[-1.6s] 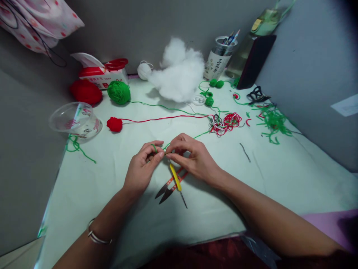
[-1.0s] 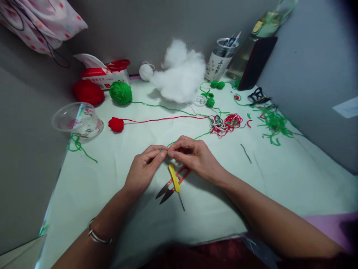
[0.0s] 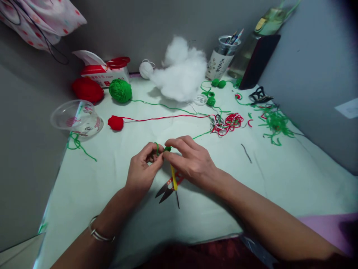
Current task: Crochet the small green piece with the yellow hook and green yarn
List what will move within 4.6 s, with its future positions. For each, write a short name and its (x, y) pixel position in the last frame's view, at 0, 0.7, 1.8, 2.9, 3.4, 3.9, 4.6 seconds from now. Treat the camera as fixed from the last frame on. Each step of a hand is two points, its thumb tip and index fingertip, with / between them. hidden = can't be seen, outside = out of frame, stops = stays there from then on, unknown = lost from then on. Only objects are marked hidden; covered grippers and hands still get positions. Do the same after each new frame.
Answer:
small green crochet piece: (167, 149) (170, 159) (167, 151) (167, 152) (167, 151) (165, 156) (149, 143)
yellow crochet hook: (174, 178) (174, 186) (171, 175) (170, 173) (170, 174) (162, 182) (158, 164)
orange thread snips: (171, 185) (171, 185) (171, 185) (171, 185) (171, 185) (171, 185) (185, 182)
green yarn strand: (157, 148) (161, 151) (158, 148) (156, 148) (153, 147) (154, 149) (133, 142)
left hand: (164, 155)/(163, 156) (165, 156)/(167, 160) (167, 153)/(166, 156) (170, 154)/(161, 155) (171, 153)/(163, 152) (170, 159)/(161, 156) (151, 141)/(143, 144)
right hand: (170, 155)/(163, 157) (168, 154)/(169, 156) (169, 155)/(168, 156) (169, 155)/(173, 156) (170, 155)/(173, 157) (176, 152)/(176, 155) (188, 189)/(184, 184)

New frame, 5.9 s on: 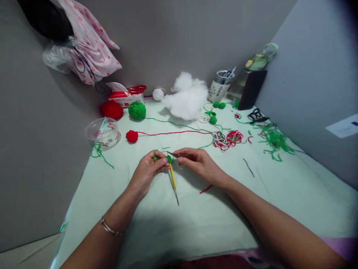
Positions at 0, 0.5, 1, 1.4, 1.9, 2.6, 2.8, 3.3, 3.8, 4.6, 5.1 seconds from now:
small green crochet piece: (169, 159) (165, 157) (59, 131) (103, 123) (178, 137) (194, 131) (191, 133) (180, 136) (212, 130) (197, 139) (192, 141)
yellow crochet hook: (173, 178) (171, 175) (70, 166) (107, 156) (170, 158) (226, 164) (239, 117) (204, 133) (234, 123) (230, 147) (211, 134)
orange thread snips: (179, 155) (198, 187) stops
green yarn strand: (156, 155) (152, 152) (91, 142) (125, 135) (175, 129) (175, 119) (167, 123) (166, 128) (159, 123) (187, 135) (185, 137)
left hand: (171, 158)/(165, 159) (168, 156)/(161, 155) (68, 136)/(61, 127) (113, 127)/(101, 119) (175, 137)/(178, 128) (199, 120)/(191, 127) (195, 130)/(191, 135) (191, 137)/(182, 133) (127, 111)/(128, 99) (204, 140)/(196, 130) (195, 138)/(195, 133)
right hand: (177, 159)/(172, 156) (186, 168)/(184, 169) (212, 143)/(210, 142) (215, 139)/(209, 139) (196, 144)/(193, 144) (205, 148)/(189, 141) (220, 117)/(196, 124) (183, 134)/(182, 132) (213, 122)/(213, 124) (204, 140)/(203, 131) (194, 137)/(196, 133)

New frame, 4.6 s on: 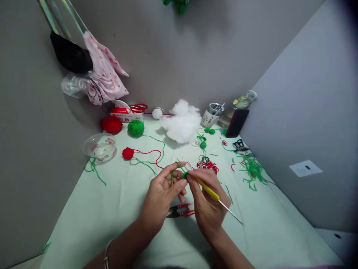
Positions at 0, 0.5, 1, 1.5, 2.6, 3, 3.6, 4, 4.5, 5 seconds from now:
small green crochet piece: (185, 176) (181, 175) (179, 176) (179, 180) (180, 185) (178, 184) (181, 185) (176, 182) (179, 184) (178, 186)
yellow crochet hook: (208, 190) (197, 171) (198, 176) (208, 176) (210, 174) (219, 197) (213, 186) (217, 187) (208, 174) (220, 192)
green yarn strand: (178, 165) (177, 166) (172, 167) (172, 167) (170, 170) (167, 170) (172, 172) (171, 173) (171, 174) (167, 174)
left hand: (190, 179)/(185, 164) (184, 175)/(184, 167) (179, 174)/(179, 165) (181, 178)/(179, 162) (181, 182)/(177, 161) (180, 182)/(173, 159) (182, 183)/(180, 166) (180, 180)/(182, 170) (179, 183)/(180, 169) (179, 184)/(175, 166)
right hand: (191, 177)/(189, 174) (183, 172)/(185, 168) (183, 173)/(184, 171) (197, 173)/(190, 172) (199, 173)/(191, 177) (197, 189)/(186, 187) (196, 180)/(188, 181) (195, 182)/(187, 179) (197, 174)/(190, 177) (198, 187)/(189, 186)

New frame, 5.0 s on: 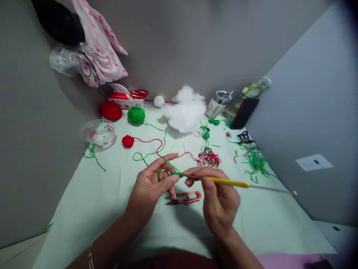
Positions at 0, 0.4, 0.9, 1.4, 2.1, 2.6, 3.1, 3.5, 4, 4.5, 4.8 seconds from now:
yellow crochet hook: (227, 182) (222, 190) (197, 214) (215, 187) (216, 170) (223, 169) (214, 217) (231, 187) (200, 202) (216, 168) (217, 166)
green yarn strand: (168, 162) (167, 162) (173, 165) (170, 161) (171, 163) (171, 164) (166, 163) (167, 163) (176, 164) (172, 165) (171, 165)
left hand: (181, 173)/(178, 154) (181, 174)/(176, 156) (181, 171)/(182, 158) (184, 173)/(180, 154) (183, 172)/(181, 157) (181, 173)/(182, 158) (181, 174)/(174, 154) (179, 172)/(179, 158) (185, 172)/(185, 160) (182, 173)/(183, 159) (182, 173)/(182, 159)
right hand: (202, 176)/(192, 175) (197, 182)/(186, 180) (187, 187)/(176, 179) (189, 177)/(181, 173) (199, 167)/(191, 168) (206, 168)/(195, 171) (189, 187)/(176, 184) (203, 179)/(194, 176) (189, 180)/(182, 174) (200, 166)/(192, 168) (205, 165)/(196, 171)

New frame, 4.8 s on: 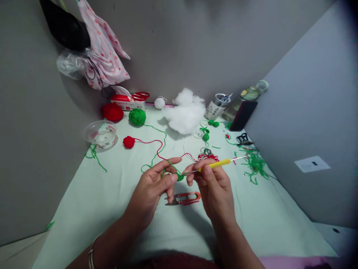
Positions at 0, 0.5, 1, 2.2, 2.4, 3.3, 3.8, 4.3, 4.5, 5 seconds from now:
yellow crochet hook: (216, 165) (206, 208) (216, 175) (213, 186) (214, 189) (220, 190) (194, 211) (216, 187) (220, 169) (196, 208)
left hand: (182, 172)/(182, 159) (184, 175)/(177, 158) (182, 173)/(180, 157) (184, 177)/(180, 159) (182, 173)/(181, 162) (180, 175)/(178, 161) (182, 175)/(178, 158) (184, 176)/(180, 157) (185, 179)/(186, 164) (185, 173)/(183, 162)
right hand: (204, 164)/(195, 170) (186, 185)/(176, 180) (197, 171)/(189, 171) (188, 178)/(179, 174) (195, 178)/(186, 174) (197, 183)/(186, 181) (187, 187)/(177, 179) (196, 176)/(188, 177) (208, 169)/(199, 174) (188, 182)/(181, 175)

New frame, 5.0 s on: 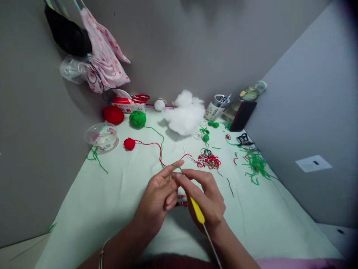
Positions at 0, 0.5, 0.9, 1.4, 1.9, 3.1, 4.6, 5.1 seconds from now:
yellow crochet hook: (196, 208) (227, 175) (213, 168) (223, 175) (221, 190) (218, 168) (215, 167) (201, 206)
right hand: (187, 182)/(180, 175) (202, 173)/(194, 171) (200, 166)/(192, 168) (203, 173)/(193, 175) (197, 180)/(188, 176) (204, 168)/(195, 172) (203, 167)/(194, 171) (190, 184)/(181, 178)

